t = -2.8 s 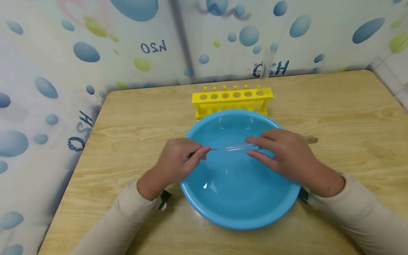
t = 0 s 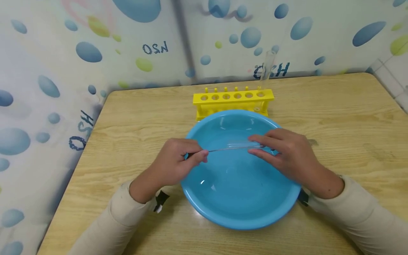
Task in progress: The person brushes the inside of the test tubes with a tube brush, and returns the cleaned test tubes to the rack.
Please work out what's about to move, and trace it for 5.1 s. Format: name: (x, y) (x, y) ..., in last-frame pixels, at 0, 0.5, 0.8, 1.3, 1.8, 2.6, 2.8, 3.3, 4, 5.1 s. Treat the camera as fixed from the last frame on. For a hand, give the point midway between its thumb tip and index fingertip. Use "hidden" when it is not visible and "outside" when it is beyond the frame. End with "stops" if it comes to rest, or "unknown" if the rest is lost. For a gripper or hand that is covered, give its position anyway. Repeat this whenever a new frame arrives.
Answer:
wire-handled tube brush: (251, 147) (244, 147) (245, 145) (243, 146) (241, 147) (234, 145) (232, 143) (234, 143) (232, 142) (226, 143)
left hand: (203, 159) (189, 155) (197, 152) (198, 149) (196, 149) (184, 145) (181, 142) (185, 146) (182, 144) (177, 150)

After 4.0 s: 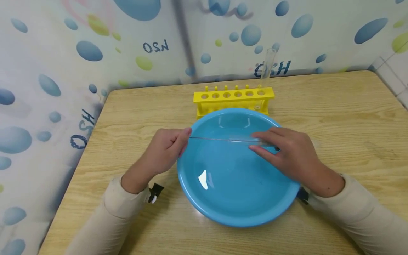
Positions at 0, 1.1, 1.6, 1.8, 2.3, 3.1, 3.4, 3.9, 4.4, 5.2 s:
wire-handled tube brush: (232, 140) (226, 141) (227, 138) (224, 139) (223, 139) (222, 140) (220, 141) (214, 141) (212, 144) (203, 148)
left hand: (182, 142) (177, 149) (179, 144) (177, 140) (176, 139) (178, 144) (174, 146) (165, 143) (165, 151) (152, 154)

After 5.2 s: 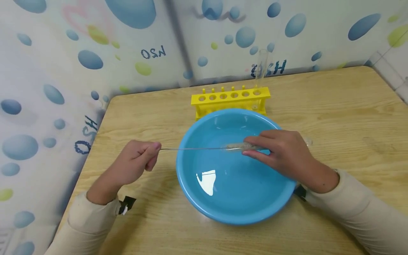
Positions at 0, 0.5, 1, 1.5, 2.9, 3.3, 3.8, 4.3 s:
wire-handled tube brush: (200, 149) (208, 146) (226, 147) (247, 147) stops
left hand: (151, 156) (160, 157) (180, 158) (199, 160) (191, 154) (196, 155) (196, 164) (195, 156)

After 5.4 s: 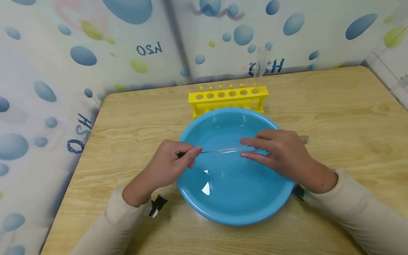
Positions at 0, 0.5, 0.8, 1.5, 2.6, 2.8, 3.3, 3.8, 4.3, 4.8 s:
wire-handled tube brush: (242, 149) (236, 149) (228, 150) (206, 152) (198, 151) (201, 147) (205, 147) (228, 149) (246, 147) (245, 146)
left hand: (192, 160) (186, 160) (180, 160) (157, 164) (149, 164) (152, 161) (158, 160) (179, 163) (196, 161) (196, 159)

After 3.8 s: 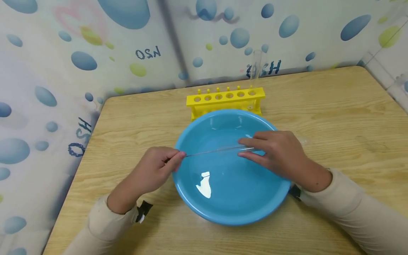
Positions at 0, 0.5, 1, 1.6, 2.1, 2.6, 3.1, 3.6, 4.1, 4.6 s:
wire-handled tube brush: (225, 149) (243, 148) (242, 147) (242, 149) (242, 149) (242, 148) (238, 150) (239, 150) (239, 151) (233, 152)
left hand: (177, 164) (193, 162) (194, 160) (191, 161) (192, 164) (190, 154) (186, 162) (183, 163) (189, 166) (182, 167)

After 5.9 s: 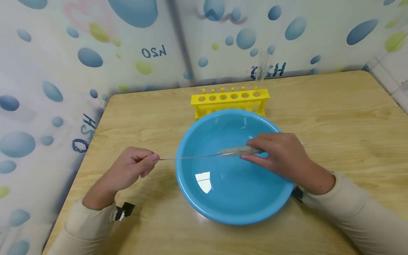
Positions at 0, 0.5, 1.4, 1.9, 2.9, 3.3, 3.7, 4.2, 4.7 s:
wire-handled tube brush: (199, 157) (210, 156) (246, 151) (245, 149) (245, 149) (235, 149) (222, 152) (202, 158) (194, 157)
left hand: (148, 166) (160, 165) (196, 168) (199, 159) (195, 163) (187, 160) (174, 164) (154, 170) (142, 170)

